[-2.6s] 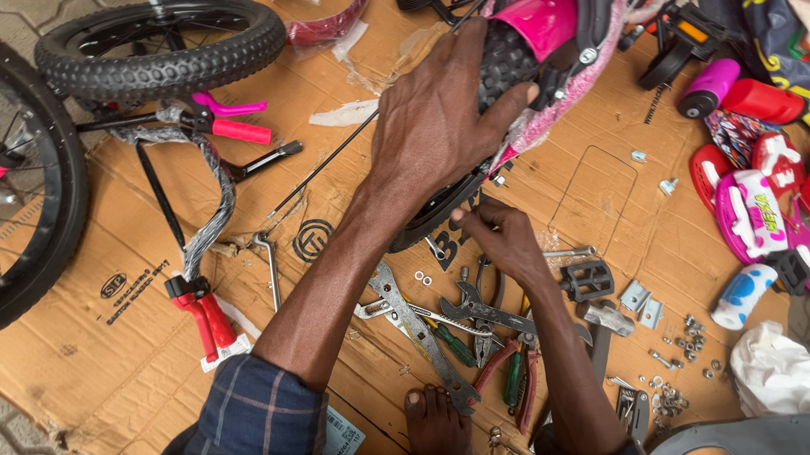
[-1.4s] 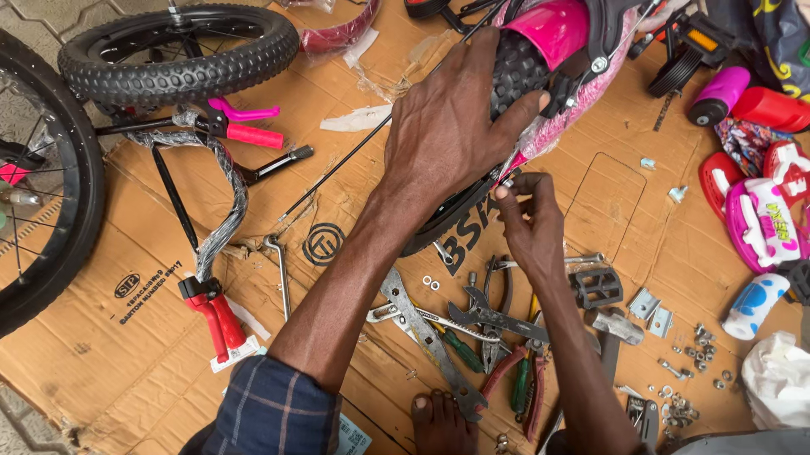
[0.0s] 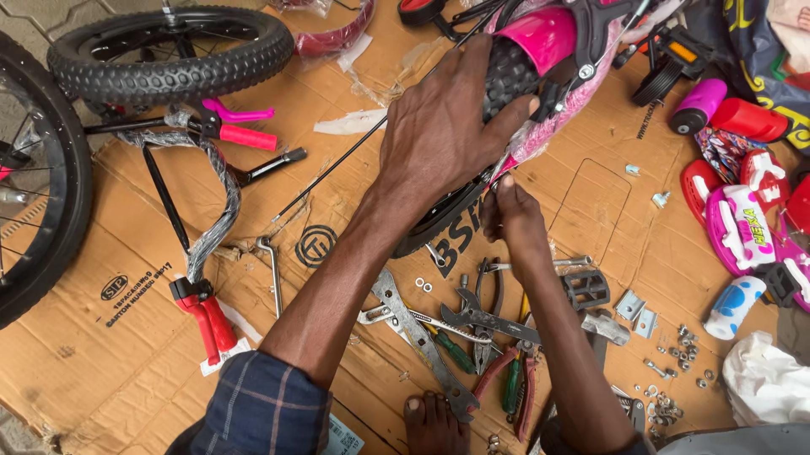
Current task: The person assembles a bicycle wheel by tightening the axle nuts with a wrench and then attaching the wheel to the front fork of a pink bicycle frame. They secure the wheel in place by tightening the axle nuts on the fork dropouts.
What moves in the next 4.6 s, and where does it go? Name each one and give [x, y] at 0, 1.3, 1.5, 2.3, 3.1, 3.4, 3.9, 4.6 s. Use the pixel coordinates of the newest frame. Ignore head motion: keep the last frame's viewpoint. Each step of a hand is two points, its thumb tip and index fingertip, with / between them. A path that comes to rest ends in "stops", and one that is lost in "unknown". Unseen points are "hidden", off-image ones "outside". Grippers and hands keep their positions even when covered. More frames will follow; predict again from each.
pink bicycle frame with fork and mudguard: [572, 78] [564, 100] [569, 107] [544, 49] [533, 59] [560, 84] [547, 65] [512, 100]
small bicycle wheel with black knobby tire: [478, 139] [457, 154] [464, 158] [523, 182] [524, 150] [510, 148] [510, 135] [486, 139]
silver axle nut: [497, 185] [480, 198] [480, 198] hidden hidden hidden hidden hidden
left hand: [526, 108]/[481, 38] [504, 135]/[467, 67] [507, 133]/[446, 69] [524, 108]/[513, 116] [497, 8]/[495, 40] [453, 20]/[458, 61] [449, 6]/[456, 50] [453, 59]/[435, 59]
right hand: [505, 177]/[489, 192] [443, 281]/[437, 267] [517, 274]/[512, 267] [466, 276]/[534, 241] [538, 252]/[588, 217] [576, 218]/[609, 188] [532, 197]/[579, 171] [438, 192]/[473, 165]

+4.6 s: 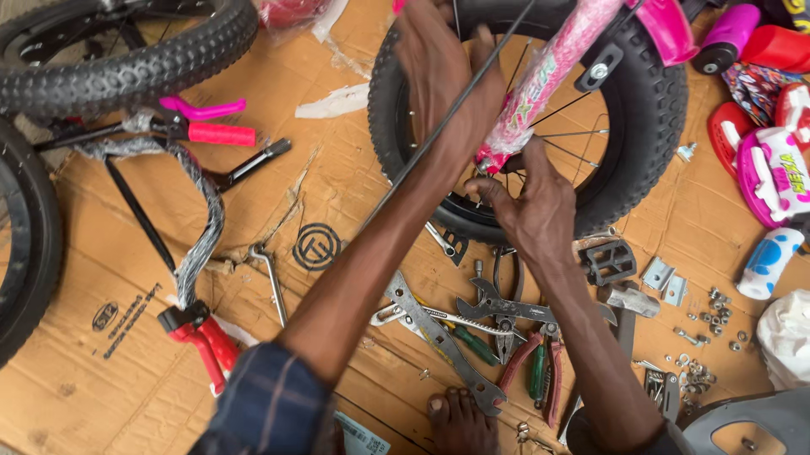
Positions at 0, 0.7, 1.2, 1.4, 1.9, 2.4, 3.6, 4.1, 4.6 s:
pink bicycle frame with fork and mudguard: [557, 61] [561, 46] [537, 85] [538, 79] [536, 64] [533, 74] [539, 61] [531, 70] [544, 70]
silver axle nut: hidden hidden hidden hidden hidden hidden [488, 265] [491, 233] [519, 190]
left hand: [480, 15]/[455, 17] [468, 156]/[460, 122] [464, 183]/[471, 109] [459, 182]/[453, 128] [469, 157]/[444, 95] [376, 343]/[354, 329] [337, 425]/[321, 406] [337, 435]/[324, 413] [433, 244]/[426, 221]
right hand: [467, 182]/[507, 145] [471, 176]/[506, 142] [468, 183]/[501, 141] [466, 185]/[496, 145] [487, 160]/[498, 130] [469, 175]/[499, 132] [498, 235]/[490, 230] [503, 228]/[489, 214] [499, 188]/[502, 177]

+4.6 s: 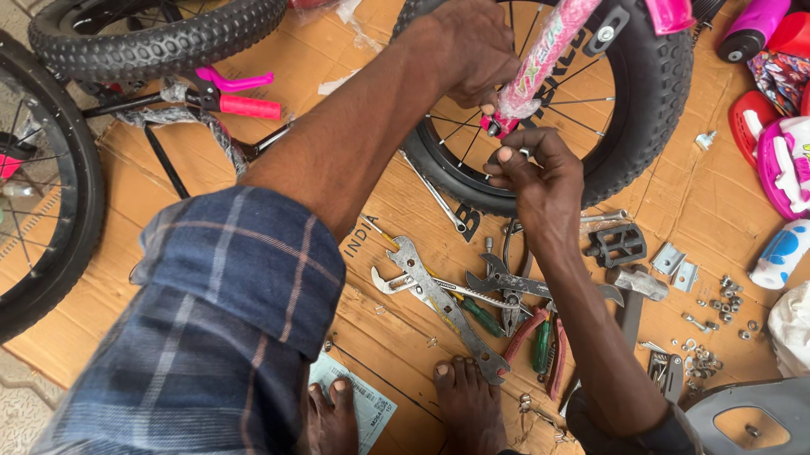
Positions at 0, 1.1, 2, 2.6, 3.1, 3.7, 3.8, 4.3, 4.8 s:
silver axle nut: [523, 154] [511, 130] [480, 127] stops
left hand: [441, 210]/[435, 188] [479, 101]/[481, 72] [483, 102]/[485, 77] [485, 106]/[483, 81] [485, 110]/[480, 84] [488, 112]/[480, 87] [487, 114]/[479, 88] [486, 110]/[475, 85] [479, 104]/[484, 73]
right hand: [504, 152]/[508, 141] [505, 138]/[506, 118] [474, 135]/[482, 121] [467, 132]/[492, 129] [469, 130]/[487, 124] [473, 135]/[492, 123] [469, 135]/[492, 123] [466, 150]/[495, 124] [490, 146]/[513, 142]

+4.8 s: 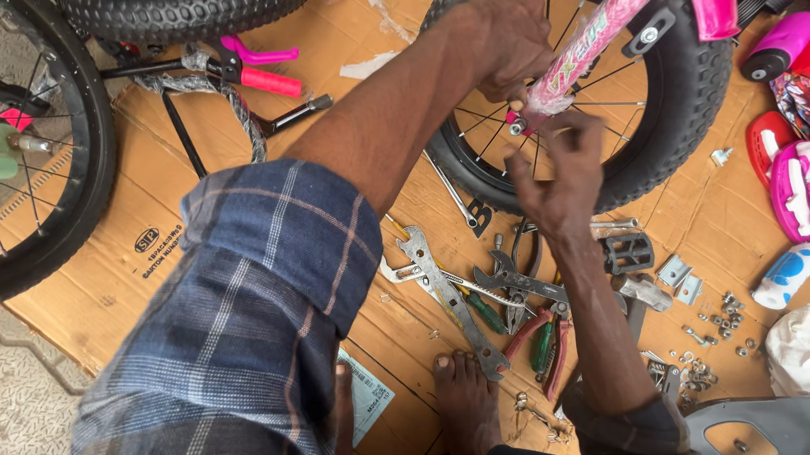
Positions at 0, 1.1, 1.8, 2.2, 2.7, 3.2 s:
pink bicycle frame with fork and mudguard: [590, 42] [597, 25] [606, 13] [596, 27] [568, 52] [585, 34]
silver axle nut: [516, 128] [515, 124] [510, 113] [515, 122] [511, 127] [510, 127]
left hand: [509, 103]/[517, 72] [508, 100]/[509, 72] [507, 97]/[498, 66] [502, 101]/[494, 70] [499, 102]/[498, 73] [497, 111]/[480, 76]
right hand: [521, 147]/[544, 144] [518, 147]/[533, 132] [514, 150]/[533, 142] [511, 140]/[532, 123] [504, 148]/[529, 134] [506, 142]/[518, 121]

